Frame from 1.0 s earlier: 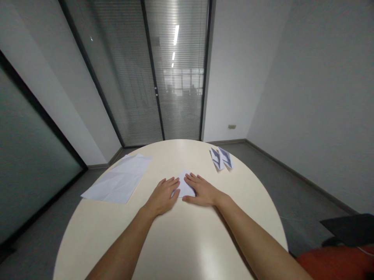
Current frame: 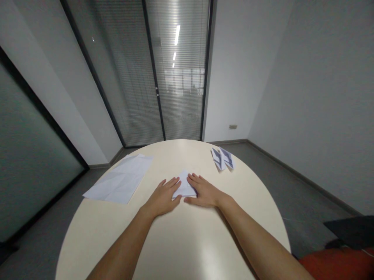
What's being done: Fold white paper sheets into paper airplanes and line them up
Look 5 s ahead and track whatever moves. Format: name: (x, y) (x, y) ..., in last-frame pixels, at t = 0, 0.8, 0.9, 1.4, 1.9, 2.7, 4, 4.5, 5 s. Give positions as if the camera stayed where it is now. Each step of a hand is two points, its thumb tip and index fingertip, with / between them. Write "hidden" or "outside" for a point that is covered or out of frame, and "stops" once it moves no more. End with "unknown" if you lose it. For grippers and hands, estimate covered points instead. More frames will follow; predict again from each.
left hand: (180, 197)/(183, 183) (180, 196)/(182, 184) (180, 197)/(181, 184) (179, 196)/(181, 185) (179, 191)/(181, 186) (172, 189)/(176, 176) (182, 193)/(175, 180) (175, 190)/(167, 180) (188, 197)/(186, 183)
right hand: (184, 202)/(186, 177) (187, 197)/(184, 180) (187, 199)/(185, 180) (191, 198)/(187, 186) (190, 188)/(189, 191) (197, 181)/(191, 178) (189, 187)/(190, 174) stops

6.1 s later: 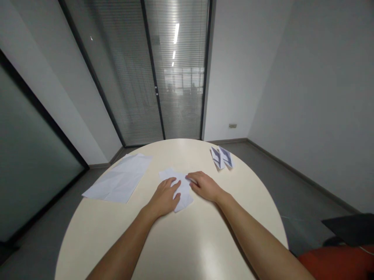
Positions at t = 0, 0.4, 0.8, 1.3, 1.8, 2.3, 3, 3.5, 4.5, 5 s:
folded white paper sheet: (181, 188) (181, 186) (181, 185) (181, 184) (180, 181) (182, 178) (184, 176) (183, 176) (183, 183) (184, 184)
left hand: (178, 194)/(180, 182) (185, 195)/(182, 183) (184, 197)/(181, 184) (183, 195)/(181, 185) (181, 193)/(181, 185) (180, 190)/(184, 187) (178, 187)/(179, 186) (170, 179)/(172, 179) (167, 181)/(166, 177) (177, 186)/(179, 179)
right hand: (192, 184)/(185, 178) (194, 183)/(187, 177) (193, 185)/(187, 179) (194, 184)/(188, 177) (193, 183)/(187, 178) (192, 183)/(189, 182) (193, 179)/(192, 181) (195, 175)/(194, 175) (197, 175)/(195, 170) (198, 177)/(195, 174)

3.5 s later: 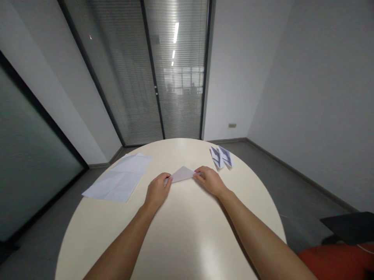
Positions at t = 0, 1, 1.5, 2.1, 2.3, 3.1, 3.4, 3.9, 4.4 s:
folded white paper sheet: (183, 175) (183, 182) (185, 184) (187, 188) (187, 188) (186, 184) stops
left hand: (170, 178)/(172, 178) (167, 181)/(166, 176) (177, 186)/(179, 178) (185, 195)/(190, 185) (185, 195)/(188, 184) (178, 189)/(186, 185) (183, 190)/(186, 184) stops
right hand: (195, 175)/(194, 174) (197, 174)/(195, 169) (198, 176)/(196, 173) (189, 185)/(183, 177) (191, 184)/(185, 175) (191, 183)/(187, 177) (195, 180)/(196, 178) (198, 179)/(197, 170) (198, 179)/(198, 183)

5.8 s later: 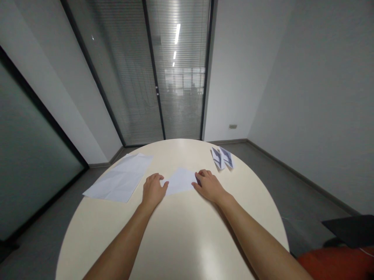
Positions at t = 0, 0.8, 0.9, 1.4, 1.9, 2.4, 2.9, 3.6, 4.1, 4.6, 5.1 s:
left hand: (166, 182)/(163, 179) (166, 182)/(167, 177) (166, 182)/(168, 177) (170, 183)/(170, 184) (178, 189)/(178, 185) (177, 187)/(176, 185) (176, 184)/(173, 185) (171, 182)/(171, 181) (168, 184)/(171, 178) (167, 184)/(174, 180) (172, 184)/(177, 181)
right hand: (194, 183)/(196, 179) (194, 182)/(196, 179) (194, 182)/(196, 179) (194, 182)/(195, 179) (194, 180)/(196, 177) (193, 182)/(196, 182) (198, 181)/(196, 178) (200, 177)/(198, 171) (201, 176)/(198, 170) (202, 176)/(198, 169) (182, 192)/(180, 181)

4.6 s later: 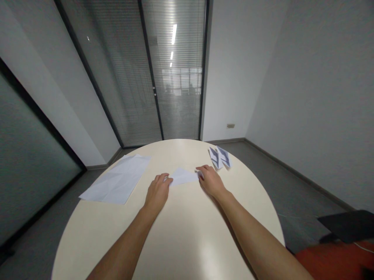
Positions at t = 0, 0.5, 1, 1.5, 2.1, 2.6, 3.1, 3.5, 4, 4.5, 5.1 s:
folded white paper sheet: (183, 177) (182, 175) (181, 178) (177, 184) (180, 187) (181, 187) (179, 186) (180, 184) stops
left hand: (166, 185)/(173, 180) (171, 185)/(176, 182) (177, 184)/(176, 180) (173, 186)/(171, 178) (182, 193)/(178, 180) (182, 194)/(180, 182) (182, 195)/(180, 185) (178, 194)/(179, 189) stops
right hand: (201, 176)/(197, 169) (182, 192)/(179, 181) (187, 185)/(185, 180) (186, 193)/(179, 191) (189, 185)/(185, 179) (190, 183)/(186, 182) (191, 186)/(186, 184) (189, 188)/(186, 186) stops

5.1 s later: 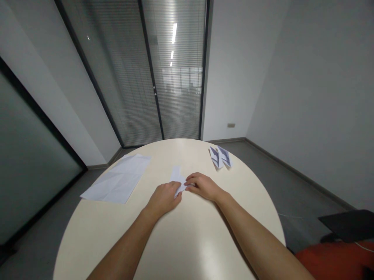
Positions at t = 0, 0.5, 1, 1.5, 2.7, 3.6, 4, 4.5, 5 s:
left hand: (180, 192)/(181, 188) (176, 192)/(182, 191) (173, 189)/(178, 188) (171, 184)/(175, 182) (166, 181)/(166, 178) (164, 182)/(166, 180) (165, 182)/(166, 181) (165, 182)/(167, 183) (170, 185)/(167, 186)
right hand: (186, 188)/(184, 186) (184, 196)/(182, 183) (190, 184)/(186, 180) (191, 180)/(189, 180) (195, 176)/(191, 172) (197, 176)/(196, 176) (198, 176)/(195, 176) (195, 180)/(196, 183) (195, 177)/(195, 179)

